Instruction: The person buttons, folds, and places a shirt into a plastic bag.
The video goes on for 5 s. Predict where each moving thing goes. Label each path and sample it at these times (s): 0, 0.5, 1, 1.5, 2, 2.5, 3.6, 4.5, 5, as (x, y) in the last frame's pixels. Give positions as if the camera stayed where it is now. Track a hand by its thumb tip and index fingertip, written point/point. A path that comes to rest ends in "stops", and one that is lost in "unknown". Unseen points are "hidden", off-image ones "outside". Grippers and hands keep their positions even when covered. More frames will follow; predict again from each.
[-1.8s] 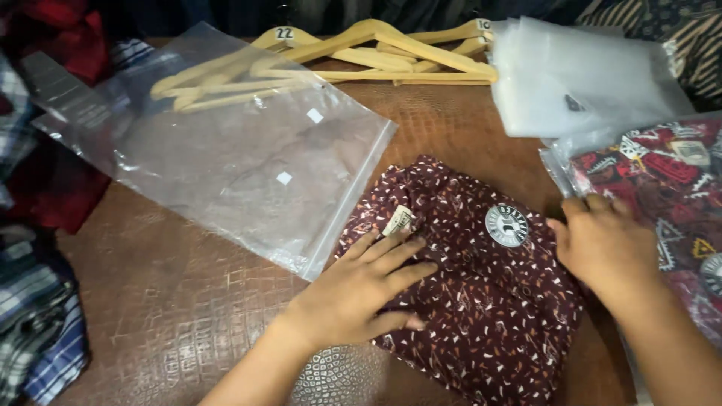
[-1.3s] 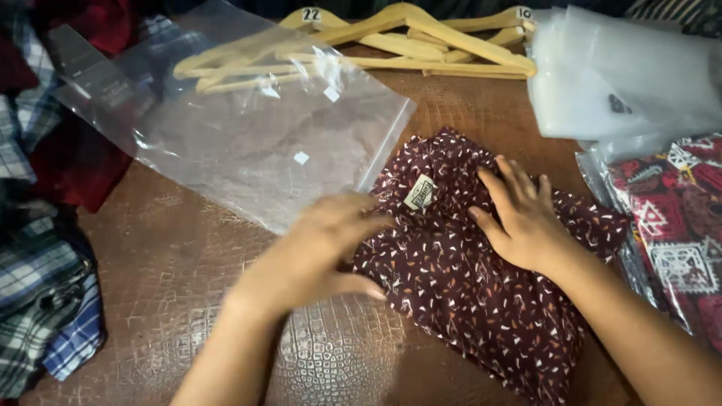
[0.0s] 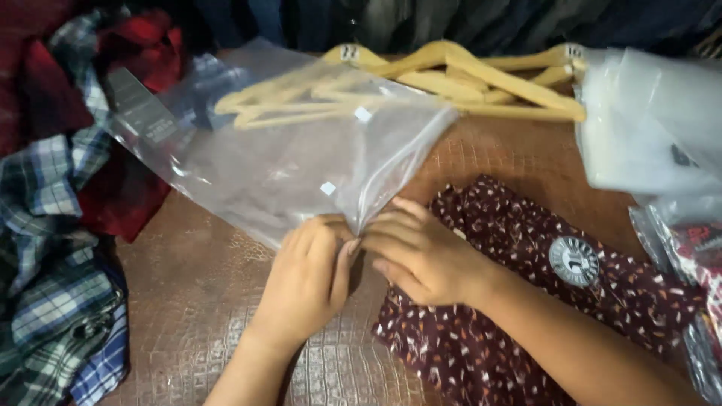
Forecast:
maroon patterned shirt: (519, 302) (519, 302) (519, 302) (519, 302) (525, 296) (546, 329) (535, 354) (560, 380) (553, 308)
clear plastic zip bag: (288, 141) (318, 140) (323, 141) (326, 141) (329, 147) (328, 156) (334, 161) (461, 196) (479, 199)
left hand: (352, 244)/(349, 245) (354, 234)/(337, 230) (330, 261)/(342, 255) (323, 251)/(329, 184) (412, 291)/(406, 245) (434, 346)/(440, 332) (364, 247)/(368, 239) (429, 291)/(471, 274) (404, 285)/(385, 270)
right hand: (371, 263)/(354, 246) (371, 256)/(364, 237) (429, 176)/(426, 161) (480, 152)/(450, 158) (511, 195)/(529, 192) (539, 239)/(551, 214) (484, 350)/(501, 349) (522, 353)/(528, 346) (542, 248)/(563, 278)

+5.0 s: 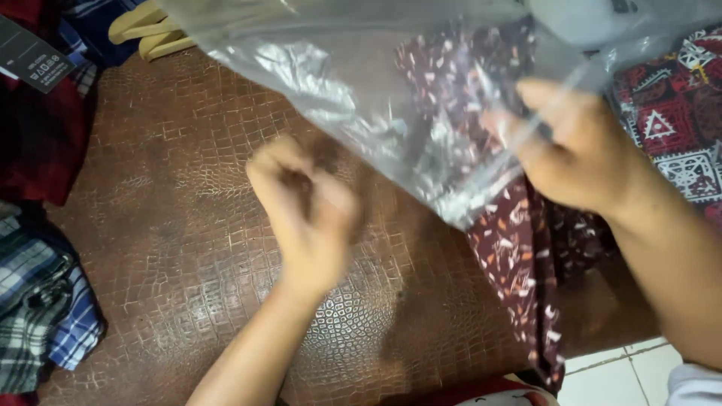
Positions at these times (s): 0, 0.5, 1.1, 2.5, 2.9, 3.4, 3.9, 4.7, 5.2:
maroon patterned shirt: (508, 180) (413, 151) (391, 113) (432, 147) (438, 148) (408, 156) (381, 152) (379, 152) (391, 160)
clear plastic zip bag: (417, 73) (375, 75) (381, 96) (427, 159) (426, 160) (400, 168) (391, 162) (387, 168) (394, 171)
left hand: (348, 188)/(325, 176) (378, 178)/(399, 153) (333, 157)/(375, 128) (224, 136)/(285, 104) (226, 137)/(289, 109) (190, 127)/(253, 91) (204, 152)/(205, 108) (262, 137)/(245, 103) (284, 159)/(227, 110)
right hand: (496, 124)/(520, 153) (358, 97)/(373, 110) (333, 64)/(337, 58) (368, 137)/(353, 98) (367, 190)/(368, 166) (338, 195)/(332, 164) (317, 148)/(302, 112) (351, 235)/(334, 156) (396, 216)/(394, 152)

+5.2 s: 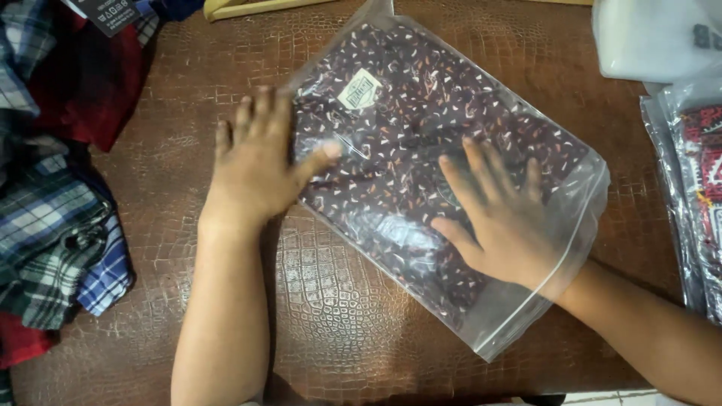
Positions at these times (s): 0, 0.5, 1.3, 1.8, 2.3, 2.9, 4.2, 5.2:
maroon patterned shirt: (434, 164) (391, 131) (407, 147) (392, 157) (392, 157) (392, 157) (392, 157) (382, 157)
clear plastic zip bag: (440, 175) (408, 136) (422, 151) (409, 159) (409, 159) (409, 159) (409, 159) (393, 155)
left hand: (336, 146)/(285, 89) (260, 127)/(250, 145) (297, 119)/(280, 81) (286, 67)/(274, 33) (296, 73)/(282, 40) (294, 70)/(277, 35) (471, 30)/(463, 24) (497, 34)/(488, 39)
right hand: (435, 221)/(443, 156) (445, 158)/(425, 104) (587, 66)/(567, 73) (302, 66)/(311, 50) (317, 96)/(333, 53) (428, 82)/(437, 39) (535, 50)/(523, 31) (509, 42)/(509, 44)

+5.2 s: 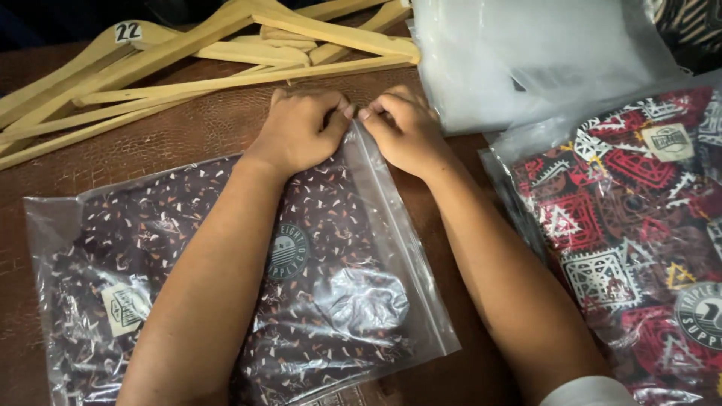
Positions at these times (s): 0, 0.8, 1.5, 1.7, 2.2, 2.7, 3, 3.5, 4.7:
left hand: (345, 120)/(342, 122) (347, 122)/(348, 124) (340, 116)/(345, 123) (338, 107)/(345, 114) (338, 107)/(343, 119) (339, 120)/(345, 123) (341, 124)/(345, 126) (342, 124)/(346, 126) (352, 130)/(349, 127)
right hand: (365, 119)/(370, 119) (368, 123)/(369, 125) (356, 135)/(362, 128) (353, 133)/(363, 124) (350, 121)/(360, 128) (354, 128)/(362, 126) (356, 147)/(362, 139) (361, 147)/(365, 140) (362, 146)/(366, 140)

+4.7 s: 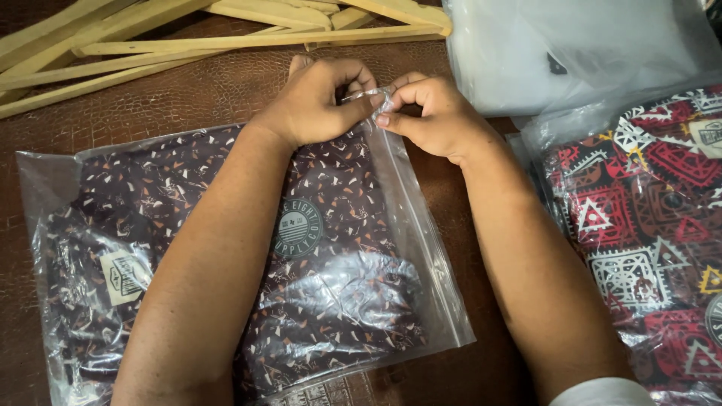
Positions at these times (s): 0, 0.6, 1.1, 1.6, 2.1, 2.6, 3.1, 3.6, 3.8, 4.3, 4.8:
right hand: (382, 125)/(388, 118) (380, 124)/(384, 122) (372, 123)/(384, 113) (373, 120)/(387, 112) (366, 135)/(384, 130) (365, 123)/(394, 132) (371, 147)/(384, 135) (366, 157)/(387, 145) (367, 160)/(392, 150) (374, 174)/(390, 156) (374, 133)/(384, 144)

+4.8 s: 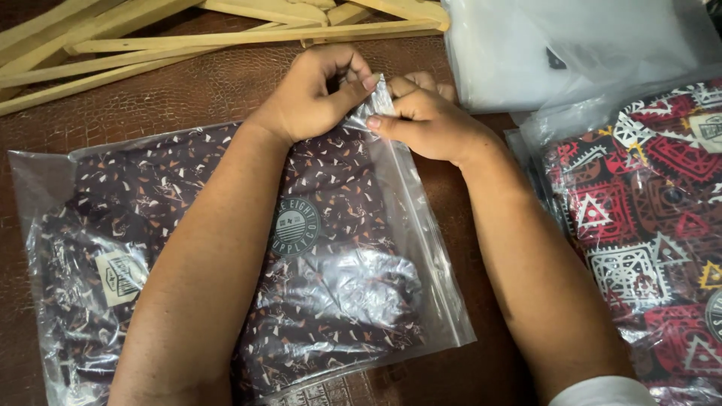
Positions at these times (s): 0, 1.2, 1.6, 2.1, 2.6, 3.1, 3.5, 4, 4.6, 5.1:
left hand: (366, 89)/(367, 88) (364, 92)/(367, 89) (366, 90)/(366, 89) (366, 92)/(366, 91) (366, 88)/(364, 89) (365, 85)/(362, 85) (343, 67)/(349, 72) (354, 64)/(352, 73) stops
right hand: (373, 127)/(383, 137) (381, 127)/(383, 128) (374, 130)/(379, 127) (361, 138)/(380, 129) (365, 156)/(390, 142) (372, 166)/(387, 153) (387, 100)/(411, 141) (368, 167)/(392, 167) (370, 156)/(397, 162) (366, 132)/(405, 159)

